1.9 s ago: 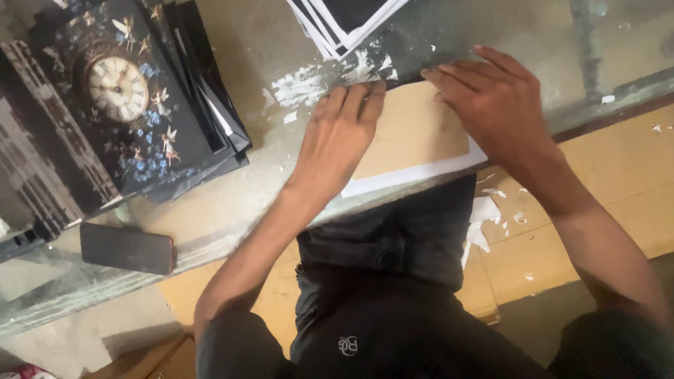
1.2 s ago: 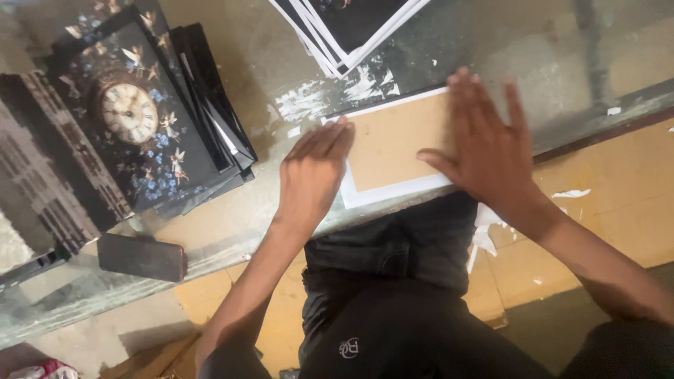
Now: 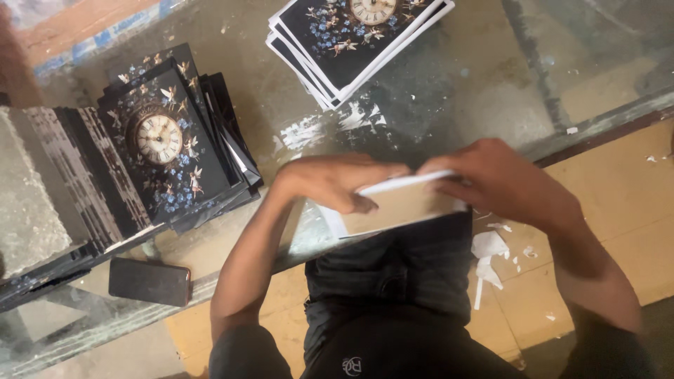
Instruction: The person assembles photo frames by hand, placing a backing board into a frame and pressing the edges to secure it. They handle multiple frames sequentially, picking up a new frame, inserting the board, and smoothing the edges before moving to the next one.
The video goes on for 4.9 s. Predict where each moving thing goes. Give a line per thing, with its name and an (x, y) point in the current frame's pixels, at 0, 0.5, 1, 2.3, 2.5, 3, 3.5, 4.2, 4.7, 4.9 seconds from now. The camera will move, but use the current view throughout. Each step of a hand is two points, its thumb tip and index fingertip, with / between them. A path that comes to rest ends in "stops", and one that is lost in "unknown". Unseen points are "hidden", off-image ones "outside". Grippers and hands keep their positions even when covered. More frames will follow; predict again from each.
tan board wrapped in black clock print: (395, 203) (404, 167) (392, 175) (398, 184) (416, 169) (429, 166) (424, 170) (421, 185) (423, 184) (420, 178)
left hand: (373, 213)/(411, 170) (361, 168)/(380, 133) (344, 175)/(358, 157) (379, 164)/(376, 156) (378, 177)/(391, 124) (398, 104)/(417, 113) (403, 103)/(417, 115) (405, 157)/(420, 140) (426, 106)/(433, 96) (432, 43)/(431, 33)
right hand: (430, 191)/(417, 181) (439, 149)/(422, 132) (406, 189)/(417, 140) (413, 191)/(504, 133) (434, 173)/(509, 114) (488, 112)/(466, 120) (466, 125)/(458, 126) (443, 145)/(453, 133) (426, 186)/(429, 129) (424, 181)/(429, 135)

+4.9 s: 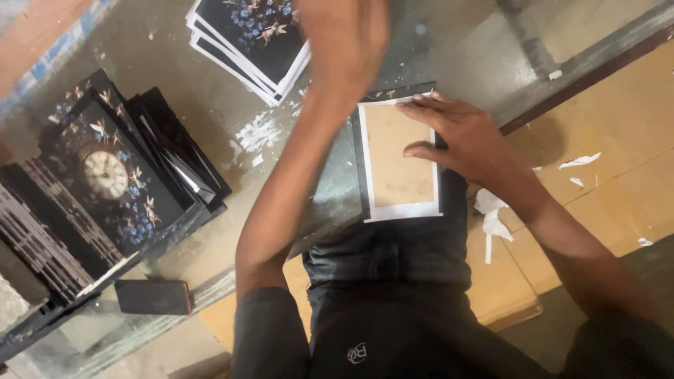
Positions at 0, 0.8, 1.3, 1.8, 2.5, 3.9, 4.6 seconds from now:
tan board wrapped in black clock print: (400, 154) (405, 161) (401, 161) (409, 184) (421, 149) (396, 165) (382, 170)
left hand: (386, 3)/outside (468, 59)/(501, 13) (433, 70)/(448, 38) (409, 117)/(381, 109) (389, 186)/(395, 176) (356, 140)/(362, 127) (366, 158)/(373, 141)
right hand: (405, 156)/(403, 106) (410, 154)/(487, 74) (405, 154)/(477, 72) (427, 162)/(492, 82) (458, 134)/(466, 93) (438, 129)/(431, 110) (398, 173)/(383, 116)

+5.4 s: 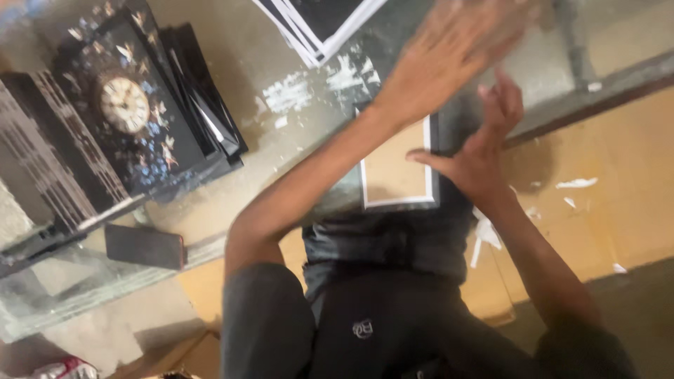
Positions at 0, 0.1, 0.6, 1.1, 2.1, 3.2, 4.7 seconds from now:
tan board wrapped in black clock print: (398, 156) (399, 159) (378, 146) (80, 110) (123, 118) stops
tan board wrapped in black clock print: (321, 13) (321, 13) (321, 13) (321, 13) (321, 13) outside (419, 146)
left hand: (462, 57)/(506, 22) (476, 77)/(527, 47) (382, 113)/(381, 87) (137, 183)/(43, 189) (278, 93)/(253, 63) outside (378, 140)/(410, 96)
right hand: (411, 154)/(483, 87) (410, 158)/(495, 91) (409, 169)/(489, 107) (423, 129)/(486, 78) (420, 129)/(455, 81) (425, 113)/(448, 79) (454, 110)/(442, 94)

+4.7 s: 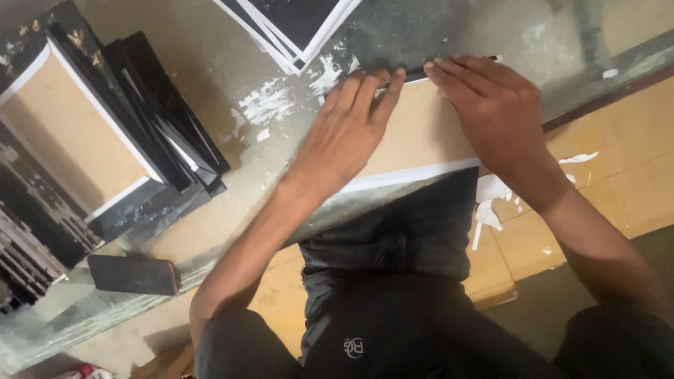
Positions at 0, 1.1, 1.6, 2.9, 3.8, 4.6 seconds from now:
tan board wrapped in black clock print: (411, 128) (404, 134) (413, 125) (449, 121) (436, 143) (432, 137)
left hand: (364, 119)/(397, 68) (387, 147)/(365, 93) (399, 81)/(372, 83) (381, 132)/(414, 127) (381, 97)/(397, 122) (375, 122)/(385, 115)
right hand: (448, 81)/(433, 63) (398, 155)/(436, 64) (393, 153)/(482, 49) (453, 184)/(459, 165) (450, 173)/(452, 156) (448, 174)/(452, 165)

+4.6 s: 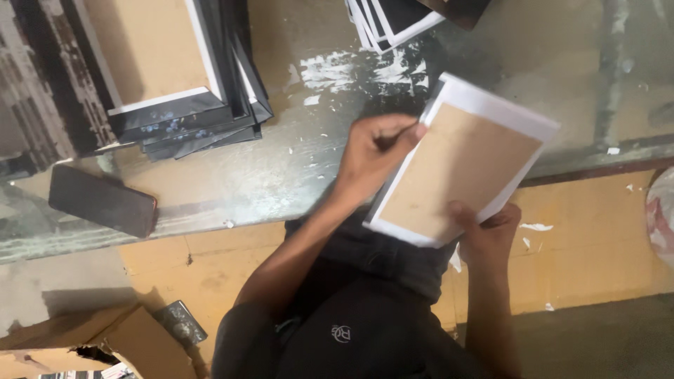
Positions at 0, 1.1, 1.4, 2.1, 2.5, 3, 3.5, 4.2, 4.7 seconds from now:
tan board wrapped in black clock print: (463, 166) (507, 139) (424, 198) (441, 160) (435, 160) (415, 141) (474, 169) (474, 179) (466, 176)
left hand: (422, 134)/(428, 132) (401, 211)/(403, 205) (421, 172)/(448, 96) (397, 158)/(427, 123) (387, 155)/(414, 137) (387, 130)/(383, 96) (447, 160)/(450, 156) (467, 112)/(473, 124) (456, 109)/(467, 101)
right hand: (456, 206)/(460, 199) (516, 181)/(509, 179) (466, 208)/(468, 191) (487, 148)/(479, 130) (437, 174)/(475, 121) (397, 189)/(445, 121) (495, 178)/(510, 150) (534, 140)/(526, 139) (548, 146)/(537, 126)

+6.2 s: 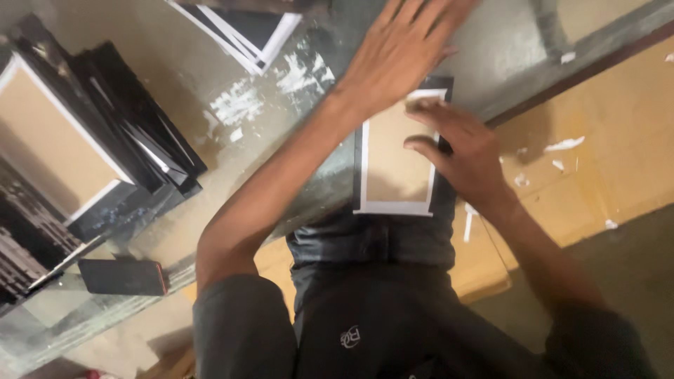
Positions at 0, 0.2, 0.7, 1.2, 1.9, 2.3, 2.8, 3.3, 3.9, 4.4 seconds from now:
tan board wrapped in black clock print: (400, 149) (404, 165) (403, 162) (495, 126) (428, 145) (419, 152) (427, 137) (411, 142) (408, 141) (413, 136)
left hand: (448, 33)/outside (464, 64)/(481, 28) (445, 53)/(442, 27) (403, 181)/(398, 161) (379, 102)/(395, 101) (383, 94)/(388, 93) (384, 88)/(391, 75) (383, 123)/(402, 92) (410, 39)/outside (489, 41)/outside
right hand: (409, 147)/(415, 114) (411, 155)/(475, 102) (394, 174)/(504, 119) (499, 144)/(533, 103) (495, 106)/(477, 100) (469, 93)/(459, 86) (470, 83)/(459, 69) (426, 112)/(437, 85) (415, 135)/(409, 94) (423, 126)/(541, 56)

